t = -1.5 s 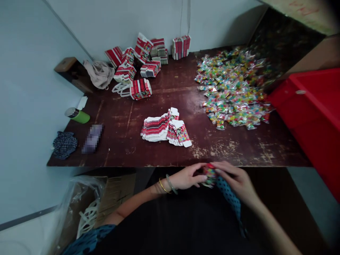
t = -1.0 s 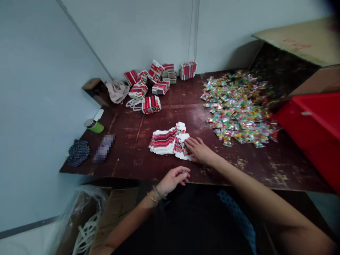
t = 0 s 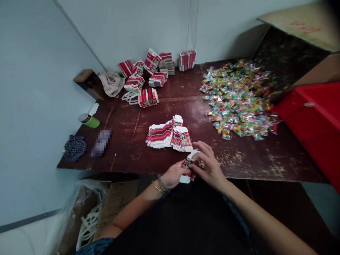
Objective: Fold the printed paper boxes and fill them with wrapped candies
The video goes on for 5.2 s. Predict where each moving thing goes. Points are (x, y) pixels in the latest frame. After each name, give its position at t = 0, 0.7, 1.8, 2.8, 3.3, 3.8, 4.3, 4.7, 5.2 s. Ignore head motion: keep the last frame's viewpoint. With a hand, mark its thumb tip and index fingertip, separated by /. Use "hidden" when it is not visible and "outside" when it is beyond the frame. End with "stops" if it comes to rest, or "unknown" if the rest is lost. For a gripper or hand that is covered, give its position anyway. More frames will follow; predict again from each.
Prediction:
printed paper candy box: (188, 167) (198, 180) (194, 195) (198, 174) (199, 175) (196, 176) (204, 186) hidden hidden
left hand: (192, 172)/(194, 168) (197, 179)/(194, 165) (195, 193)/(198, 173) (203, 186)/(204, 172) (199, 171)/(204, 171) (200, 172)/(205, 172) (207, 181)/(210, 176) (185, 161)/(187, 159) (182, 155)/(187, 154)
right hand: (191, 164)/(190, 159) (206, 173)/(205, 169) (199, 193)/(190, 186) (205, 163)/(206, 164) (210, 170)/(204, 165) (204, 174)/(197, 169) (217, 179)/(210, 172) (208, 157)/(200, 150) (192, 155)/(187, 151)

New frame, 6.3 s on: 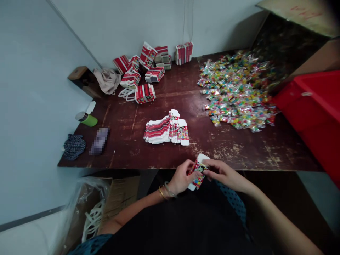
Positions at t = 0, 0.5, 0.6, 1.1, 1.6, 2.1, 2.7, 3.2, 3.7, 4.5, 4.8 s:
printed paper candy box: (198, 174) (193, 177) (193, 177) (198, 183) (192, 188) (188, 188) (182, 176) (181, 156) (179, 156) (187, 161) (189, 160)
wrapped candy packet: hidden hidden hidden hidden hidden hidden hidden (219, 126) (199, 155) hidden hidden
left hand: (203, 174)/(198, 169) (197, 183)/(193, 161) (196, 185)/(191, 158) (197, 185)/(197, 173) (193, 178)/(194, 167) (190, 185)/(189, 160) (175, 176)/(174, 168) (186, 162)/(184, 154) (183, 154)/(184, 154) (186, 152)/(194, 159) (192, 161)/(195, 160)
right hand: (204, 172)/(201, 172) (194, 180)/(191, 170) (192, 180)/(189, 172) (205, 174)/(197, 179) (192, 177)/(188, 180) (192, 185)/(183, 180) (210, 138)/(210, 130) (207, 137)/(211, 127) (200, 168)/(197, 159) (196, 155)/(192, 151) (193, 159)/(188, 157)

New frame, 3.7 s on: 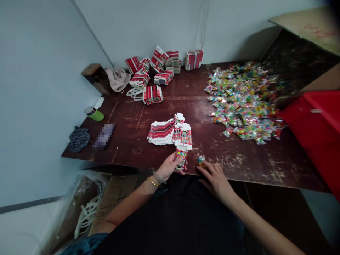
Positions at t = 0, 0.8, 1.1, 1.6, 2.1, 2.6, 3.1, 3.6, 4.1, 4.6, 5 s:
printed paper candy box: (181, 159) (189, 164) (191, 164) (190, 168) (202, 175) hidden hidden hidden hidden hidden hidden
printed paper candy box: (186, 137) (186, 137) (186, 137) (186, 137) (186, 137) (187, 136) (185, 160) (193, 183) (197, 184) (189, 191) (185, 191)
left hand: (185, 158)/(186, 157) (188, 156)/(195, 163) (193, 165)/(197, 164) (197, 168)/(199, 167) (208, 173)/(213, 171) (185, 157)/(187, 155) (189, 160)/(192, 155) (202, 188)/(201, 184) (200, 187)/(196, 170) (193, 183)/(195, 171) (191, 190)/(194, 177)
right hand: (201, 173)/(198, 164) (198, 160)/(195, 155) (195, 163)/(190, 161) (198, 164)/(193, 159) (213, 172)/(206, 165) (190, 144)/(187, 136) (192, 164)/(185, 157) (197, 179)/(197, 181) (208, 174)/(203, 173) (194, 180)/(194, 188) (191, 186)/(185, 183)

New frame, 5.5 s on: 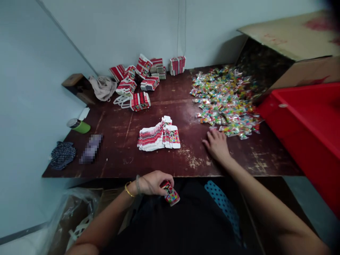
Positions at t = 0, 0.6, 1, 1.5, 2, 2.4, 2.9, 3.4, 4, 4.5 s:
printed paper candy box: (171, 194) (187, 171) (189, 177) (185, 175) (185, 172) (242, 192) hidden hidden hidden hidden
printed paper candy box: (173, 137) (173, 137) (173, 137) (173, 137) (173, 137) (173, 137) (169, 136) (179, 169) (187, 184) (183, 195)
wrapped candy packet: (213, 130) (193, 158) (192, 167) hidden hidden hidden hidden hidden hidden hidden
left hand: (168, 194)/(174, 187) (189, 182)/(185, 172) (194, 186)/(194, 172) (185, 169)/(192, 172) (189, 176)/(193, 170) (189, 162)/(192, 158) (172, 163)/(174, 160) (187, 175)/(187, 174) (189, 179)/(183, 169) (184, 187)/(186, 178)
right hand: (203, 142)/(205, 135) (197, 158)/(195, 157) (195, 167)/(191, 169) (189, 171)/(186, 167) (190, 168)/(184, 165) (239, 182)/(230, 177) (172, 140)/(169, 133) (184, 166)/(182, 162) (194, 177)/(195, 172) (184, 188)/(182, 188)

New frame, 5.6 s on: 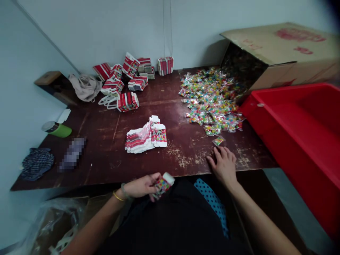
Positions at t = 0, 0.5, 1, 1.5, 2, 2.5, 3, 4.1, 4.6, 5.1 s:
printed paper candy box: (163, 186) (172, 163) (172, 173) (173, 171) (171, 175) (209, 186) hidden hidden hidden hidden
printed paper candy box: (160, 135) (160, 135) (160, 135) (160, 135) (160, 135) (160, 135) (159, 135) (174, 184) (178, 195) (172, 196)
wrapped candy packet: (218, 141) (183, 177) hidden hidden hidden hidden hidden hidden hidden hidden
left hand: (162, 191)/(167, 184) (177, 170)/(176, 160) (180, 174)/(179, 167) (170, 163)/(179, 170) (176, 169)/(182, 167) (182, 178)/(186, 167) (157, 160)/(159, 155) (182, 180)/(177, 176) (178, 190)/(180, 185) (174, 193)/(179, 179)
right hand: (212, 153)/(215, 144) (186, 179)/(179, 174) (178, 161)/(176, 160) (183, 165)/(180, 161) (178, 168)/(172, 167) (213, 179)/(205, 175) (161, 141)/(155, 131) (178, 177)/(177, 173) (181, 190)/(179, 186) (174, 187)/(169, 187)

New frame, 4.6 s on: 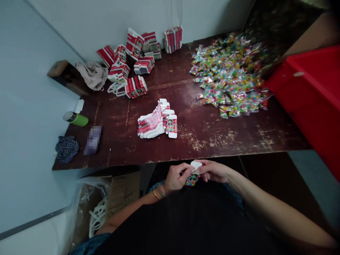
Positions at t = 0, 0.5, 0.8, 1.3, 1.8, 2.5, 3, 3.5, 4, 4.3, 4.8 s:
printed paper candy box: (193, 176) (187, 176) (183, 177) (172, 160) (188, 155) (187, 154) (188, 153) (196, 157) (198, 161) (202, 167) hidden
wrapped candy packet: hidden hidden hidden (204, 117) (195, 146) hidden hidden hidden hidden hidden hidden
left hand: (193, 171)/(194, 167) (189, 174)/(193, 162) (187, 175)/(188, 155) (176, 164)/(176, 159) (193, 161)/(193, 152) (186, 147)/(194, 150) (190, 148)/(196, 148) (200, 157)/(202, 154) (203, 158)/(206, 158) (210, 163)/(214, 162) (163, 134)/(163, 135)
right hand: (196, 171)/(193, 168) (189, 169)/(183, 168) (192, 147)/(187, 146) (195, 134)/(198, 122) (198, 149)/(198, 145) (196, 151)/(193, 147) (195, 152)/(185, 146) (201, 151)/(195, 148) (206, 159)/(200, 153) (208, 160)/(201, 155) (215, 152)/(212, 142)

